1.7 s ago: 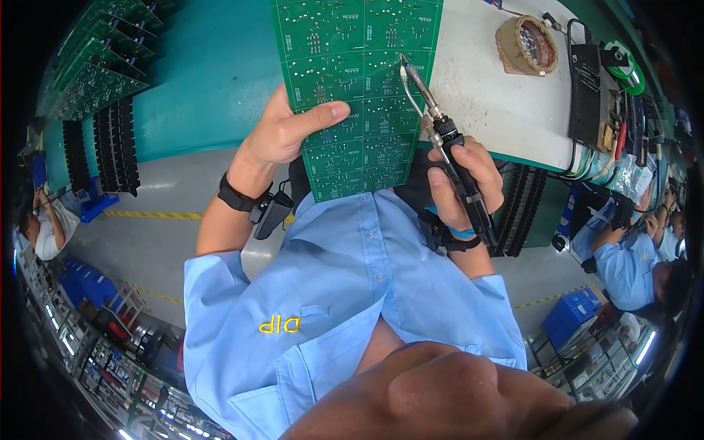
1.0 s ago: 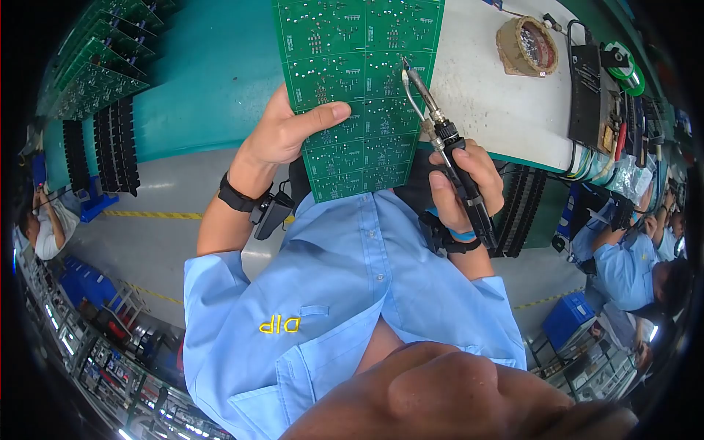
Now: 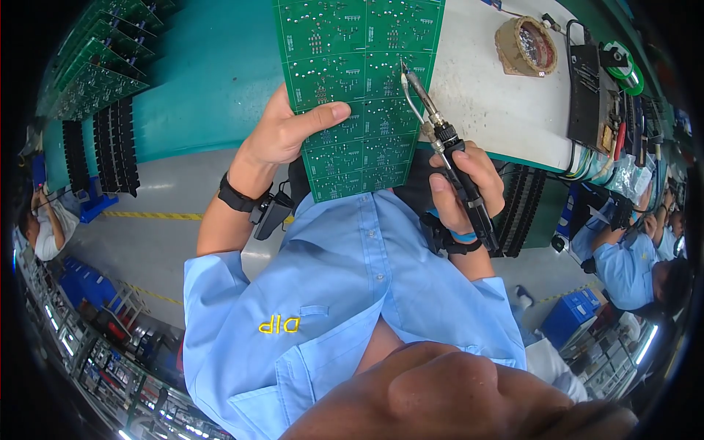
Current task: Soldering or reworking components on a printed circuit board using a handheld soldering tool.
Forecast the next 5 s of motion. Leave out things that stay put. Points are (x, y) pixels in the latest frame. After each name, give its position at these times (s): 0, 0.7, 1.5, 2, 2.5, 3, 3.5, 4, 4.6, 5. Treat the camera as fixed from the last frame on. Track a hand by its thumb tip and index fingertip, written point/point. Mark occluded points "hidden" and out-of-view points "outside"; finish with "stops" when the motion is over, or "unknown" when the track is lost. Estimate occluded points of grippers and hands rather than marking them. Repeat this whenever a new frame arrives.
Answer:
green circuit board panel: (362, 77) (361, 76) (352, 149) (347, 146) (342, 147) (328, 140) (301, 16) (343, 27) (345, 55) (346, 56)
black soldering iron with solder feeder: (451, 148) (548, 121) (509, 138) (502, 136) (505, 135) (509, 150) (548, 144) (526, 153) (452, 143) (446, 138)
right hand: (433, 174)/(457, 149) (538, 113)/(554, 100) (427, 214)/(510, 127) (430, 225)/(503, 140) (440, 222)/(510, 135) (457, 199)/(522, 120) (532, 145)/(562, 120) (514, 162)/(535, 126) (432, 169)/(453, 141) (428, 162)/(444, 138)

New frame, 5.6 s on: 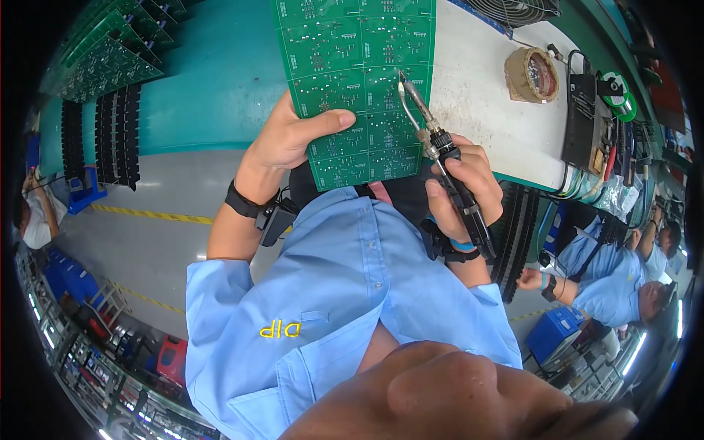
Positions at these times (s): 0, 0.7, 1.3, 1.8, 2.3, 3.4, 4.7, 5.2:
green circuit board panel: (362, 73) (364, 72) (370, 72) (369, 73) (369, 72) (369, 72) (388, 111) (372, 133)
black soldering iron with solder feeder: (449, 157) (450, 160) (453, 158) (453, 158) (453, 159) (452, 161) (551, 154) (517, 150)
left hand: (347, 119)/(360, 82) (349, 120)/(362, 82) (355, 121)/(367, 81) (354, 120)/(367, 81) (352, 121)/(366, 80) (354, 120)/(366, 82) (290, 131)/(369, 94) (306, 165)/(340, 88)

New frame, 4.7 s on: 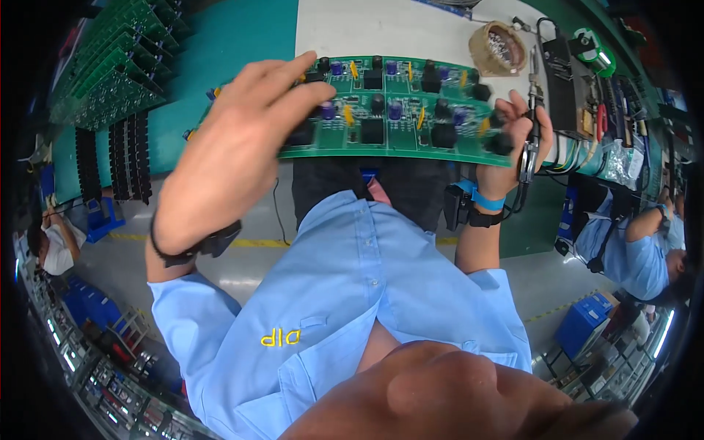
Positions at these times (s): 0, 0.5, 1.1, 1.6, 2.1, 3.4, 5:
green circuit board panel: (352, 103) (342, 125) (305, 133) (307, 134) (307, 127) (315, 53) (320, 59)
black soldering iron with solder feeder: (532, 121) (488, 119) (490, 119) (491, 116) (493, 108) (431, 138) (411, 130)
left hand: (267, 131)/(325, 89) (290, 163)/(306, 90) (253, 189)/(235, 103) (255, 172)/(244, 102) (248, 165)/(249, 95) (318, 99)/(325, 73) (319, 109)/(323, 81)
right hand: (518, 121)/(538, 104) (429, 174)/(492, 114) (444, 173)/(496, 115) (444, 168)/(501, 110) (453, 155)/(498, 104) (415, 170)/(432, 136) (405, 158)/(410, 124)

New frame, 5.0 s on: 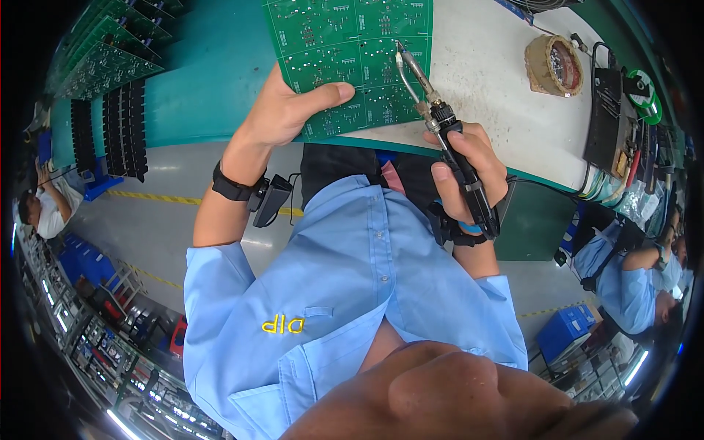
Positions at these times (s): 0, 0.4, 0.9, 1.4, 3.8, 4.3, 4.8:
green circuit board panel: (354, 33) (354, 33) (354, 32) (354, 32) (354, 32) (348, 26) (343, 21)
black soldering iron with solder feeder: (449, 134) (450, 135) (450, 135) (450, 135) (453, 135) (456, 142) (568, 145)
right hand: (435, 163)/(450, 130) (436, 163)/(450, 130) (437, 164)/(451, 130) (435, 163)/(449, 129) (438, 166)/(454, 129) (442, 171)/(459, 135) (547, 134)/(565, 118)

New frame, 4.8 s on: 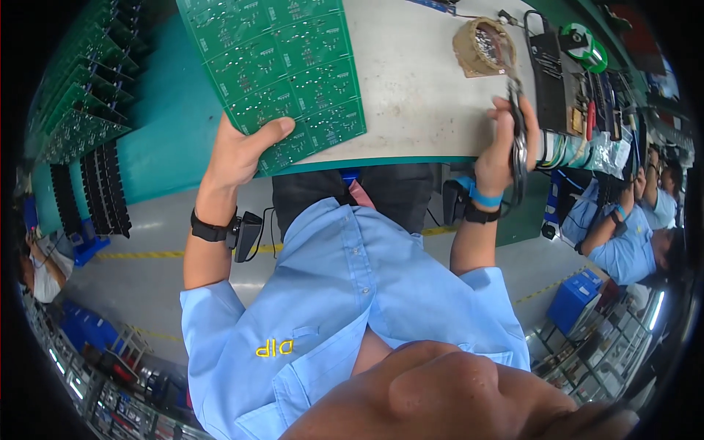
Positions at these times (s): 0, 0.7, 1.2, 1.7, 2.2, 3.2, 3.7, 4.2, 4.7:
green circuit board panel: (280, 57) outside (351, 111) (363, 123) (333, 125) (334, 124) (339, 121) (344, 121) (346, 122)
black soldering iron with solder feeder: (517, 119) (507, 121) (507, 123) (473, 119) (487, 112) (489, 113) (499, 115) stops
left hand: (288, 121)/(288, 87) (224, 136)/(231, 82) (244, 163)/(272, 126) (271, 160)/(279, 128) (282, 180)/(250, 121) (257, 188)/(221, 127) (249, 188)/(217, 128) (245, 189)/(216, 127) (245, 192)/(214, 128)
right hand: (493, 115)/(508, 94) (491, 115)/(507, 100) (477, 145)/(506, 112) (416, 165)/(470, 109) (436, 151)/(489, 105) (445, 166)/(492, 104) (449, 176)/(504, 108) (440, 174)/(505, 114) (447, 176)/(506, 113)

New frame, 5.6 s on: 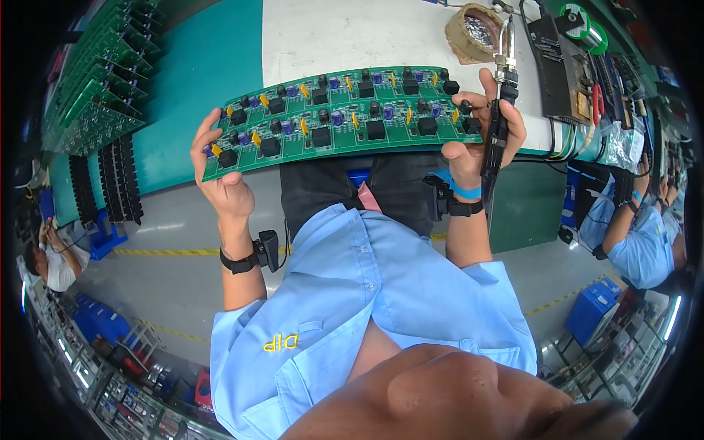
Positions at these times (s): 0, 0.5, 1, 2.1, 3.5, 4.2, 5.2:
green circuit board panel: (339, 113) (339, 116) (341, 117) (341, 117) (360, 119) (370, 113) (379, 153)
black soldering iron with solder feeder: (500, 110) (504, 116) (504, 117) (505, 115) (507, 127) (506, 128) (502, 105)
right hand: (430, 162)/(501, 100) (431, 171)/(505, 109) (428, 173)/(506, 113) (441, 166)/(510, 110) (408, 191)/(500, 137) (397, 179)/(498, 125) (412, 116)/(502, 82)

